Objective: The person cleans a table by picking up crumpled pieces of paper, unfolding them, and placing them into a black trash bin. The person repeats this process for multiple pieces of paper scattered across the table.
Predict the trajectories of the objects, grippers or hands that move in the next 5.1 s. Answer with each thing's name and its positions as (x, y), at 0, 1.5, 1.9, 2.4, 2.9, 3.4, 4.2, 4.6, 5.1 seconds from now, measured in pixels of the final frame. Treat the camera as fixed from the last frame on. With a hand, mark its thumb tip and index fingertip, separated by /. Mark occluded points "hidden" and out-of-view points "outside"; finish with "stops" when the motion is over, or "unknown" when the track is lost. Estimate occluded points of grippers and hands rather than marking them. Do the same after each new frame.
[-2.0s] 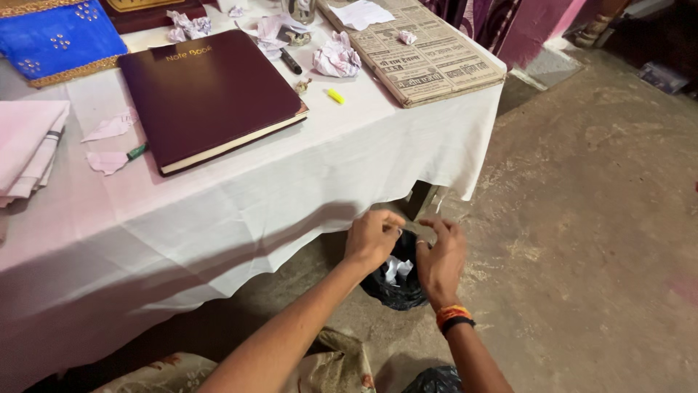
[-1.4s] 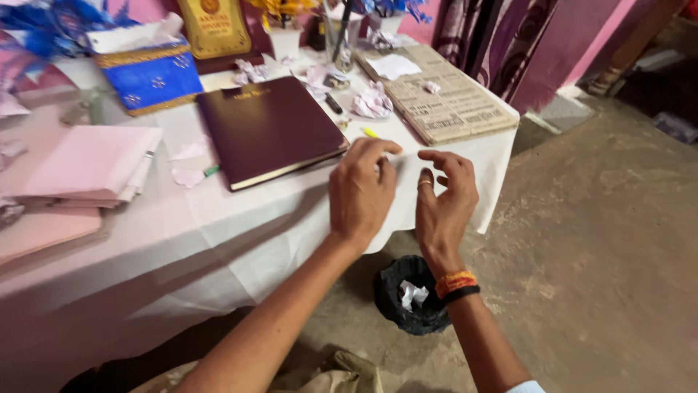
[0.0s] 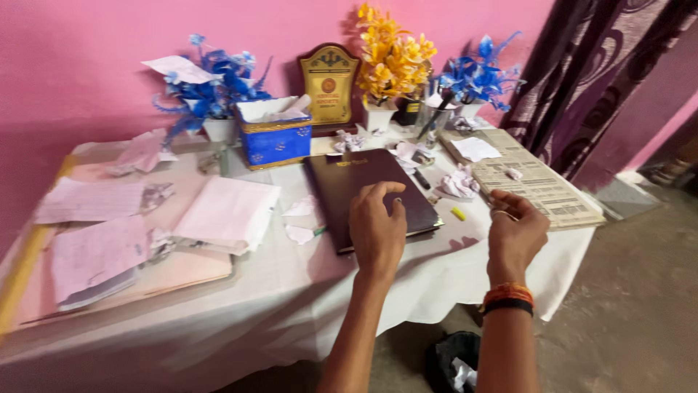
yellow pen cap: (458, 213) (412, 180) (386, 178) (369, 175) (367, 173) (362, 168) (411, 165) (401, 169) (374, 168)
left hand: (398, 202)/(399, 190) (402, 178)/(404, 172) (378, 177)/(380, 171) (360, 182)/(360, 171) (351, 173)/(354, 164) (345, 171)/(350, 164) (372, 165)/(382, 164) (387, 168)/(386, 162) (365, 170)/(364, 168)
right hand: (496, 213)/(496, 195) (428, 189)/(422, 180) (395, 186)/(395, 169) (379, 182)/(381, 161) (376, 180)/(373, 166) (377, 178)/(374, 158) (416, 173)/(400, 166) (412, 175)/(411, 163) (386, 181)/(385, 158)

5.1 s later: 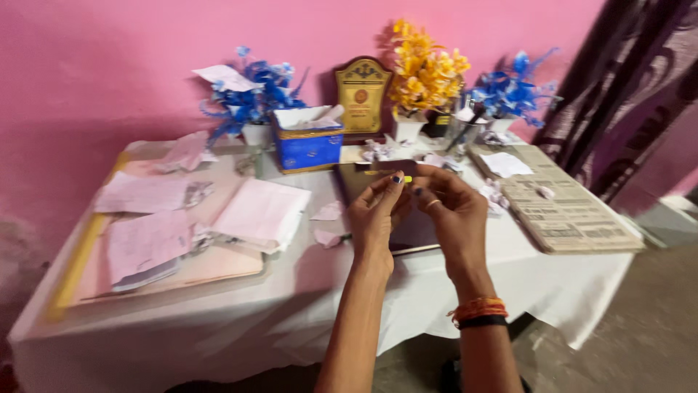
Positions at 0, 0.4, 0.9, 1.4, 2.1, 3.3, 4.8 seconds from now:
yellow pen cap: (407, 179) (358, 175) (302, 171) (321, 181) (347, 194) hidden (381, 175)
torn pale pink paper scrap: (328, 211) (328, 211) (342, 196) (357, 180) (375, 176) (357, 178) (415, 181)
left hand: (399, 181)/(398, 179) (284, 162)/(284, 158) (301, 173)/(301, 169) (300, 175)/(301, 166) (341, 186)/(350, 181) (347, 181)/(350, 179) (389, 180)/(387, 176)
right hand: (419, 193)/(419, 171) (404, 183)/(404, 169) (331, 216)/(317, 200) (370, 173)/(365, 170) (390, 180)/(385, 162) (365, 180)/(358, 174) (424, 180)/(422, 171)

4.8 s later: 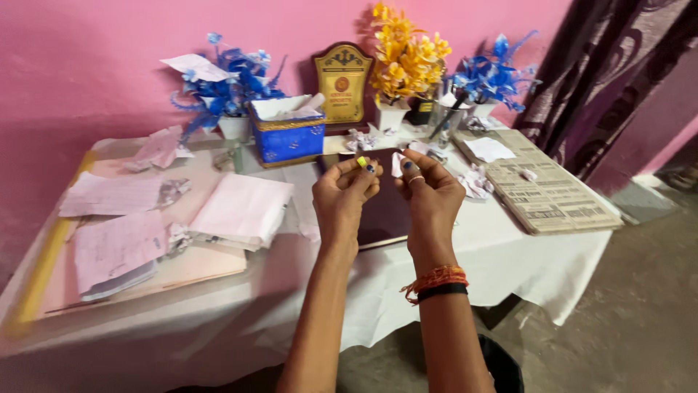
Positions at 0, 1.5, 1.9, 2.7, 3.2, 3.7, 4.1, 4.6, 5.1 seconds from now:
yellow pen cap: (362, 162) (491, 343) (492, 346) (503, 339) (479, 383) (479, 383) hidden hidden hidden
torn pale pink paper scrap: (397, 165) (523, 352) (524, 352) hidden hidden hidden hidden hidden hidden
left hand: (371, 165)/(368, 162) (491, 336)/(497, 337) (491, 337)/(493, 337) (497, 332)/(498, 323) (518, 310)/(524, 302) (486, 225)/(492, 215) (342, 181)/(347, 165) (268, 188)/(270, 175) (304, 227)/(304, 205)
right hand: (406, 163)/(404, 155) (532, 346)/(531, 339) (531, 348)/(529, 339) (520, 338)/(518, 330) (541, 311)/(540, 302) (526, 232)/(522, 222) (401, 195)/(398, 185) (338, 228)/(328, 206) (327, 224)/(317, 215)

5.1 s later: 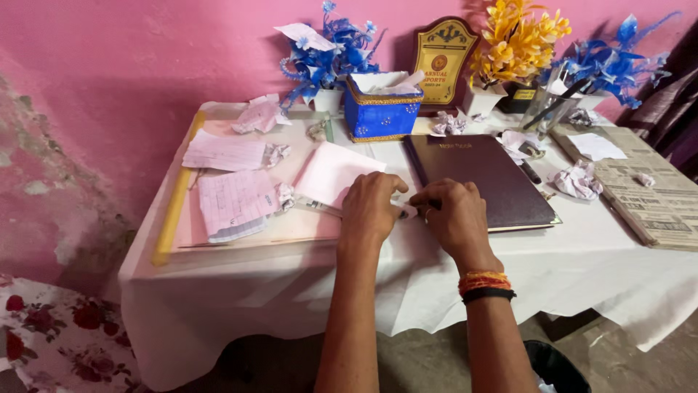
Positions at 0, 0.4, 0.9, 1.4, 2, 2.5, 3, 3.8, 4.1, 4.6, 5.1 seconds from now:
rounded pale pink paper scrap: (405, 207) (405, 213) (408, 196) (409, 184) (418, 181) (440, 166) (434, 166) (404, 161) stops
left hand: (399, 210)/(402, 188) (398, 214)/(399, 208) (401, 192)/(398, 188) (403, 183)/(404, 181) (413, 185)/(412, 174) (424, 165)/(430, 156) (434, 171)/(437, 165) (407, 166)/(406, 160) (395, 158)/(404, 154) (396, 161)/(393, 156) (413, 165)/(413, 151)
right hand: (423, 209)/(414, 200) (432, 195)/(425, 185) (479, 179)/(470, 167) (437, 192)/(426, 176) (458, 189)/(449, 172) (449, 175)/(445, 169) (445, 175)/(442, 169) (466, 187)/(463, 158) (474, 179)/(470, 152) (495, 168)/(480, 158) (494, 178)/(485, 160)

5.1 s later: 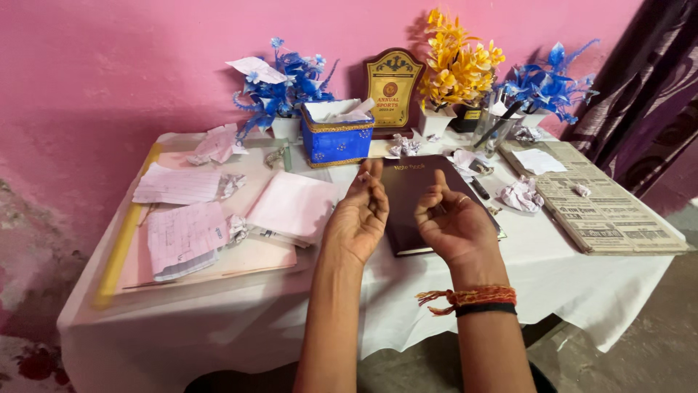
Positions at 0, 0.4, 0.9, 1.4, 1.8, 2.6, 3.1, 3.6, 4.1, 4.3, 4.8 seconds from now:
rounded pale pink paper scrap: (365, 178) (401, 185) (393, 184) (396, 179) (406, 182) (442, 185) (454, 183) (497, 221) (541, 260) (545, 287) (555, 345)
left hand: (368, 182)/(367, 168) (403, 188)/(404, 176) (395, 184)/(397, 172) (394, 180)/(396, 172) (401, 183)/(399, 178) (436, 185)/(434, 174) (446, 184)/(448, 179) (464, 181)/(467, 175) (537, 262)/(540, 256) (554, 317)/(552, 313) (550, 342)/(548, 340)
right hand: (445, 189)/(436, 173) (439, 190)/(428, 179) (430, 197)/(417, 179) (427, 192)/(414, 179) (412, 185)/(408, 175) (450, 183)/(446, 181) (467, 185)/(460, 179) (499, 187)/(489, 174) (604, 284)/(586, 275) (621, 331)/(602, 322) (590, 366)/(583, 352)

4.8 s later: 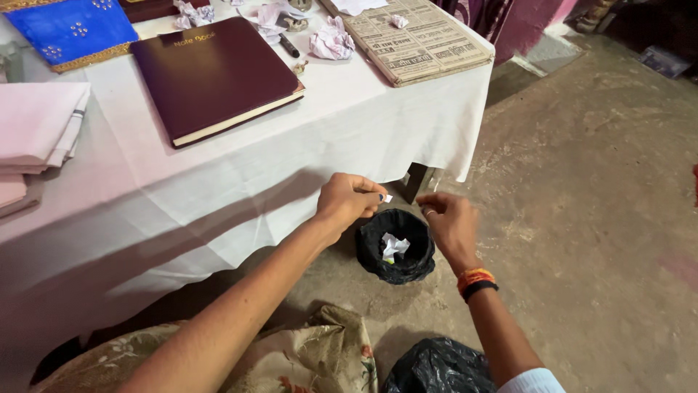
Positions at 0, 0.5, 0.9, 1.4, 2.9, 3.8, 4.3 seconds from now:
rounded pale pink paper scrap: (387, 199) (394, 182) (398, 181) (397, 182) hidden hidden hidden
left hand: (381, 197)/(382, 197) (385, 185)/(387, 184) (390, 180)/(392, 178) (389, 178)/(392, 181) (371, 143)/(376, 134) (192, 68)/(192, 51) (194, 58)/(186, 37)
right hand: (426, 207)/(421, 197) (411, 181)/(403, 172) (402, 186)/(399, 175) (405, 185)/(400, 175) (407, 152)/(405, 141) (259, 78)/(251, 61) (245, 36)/(240, 19)

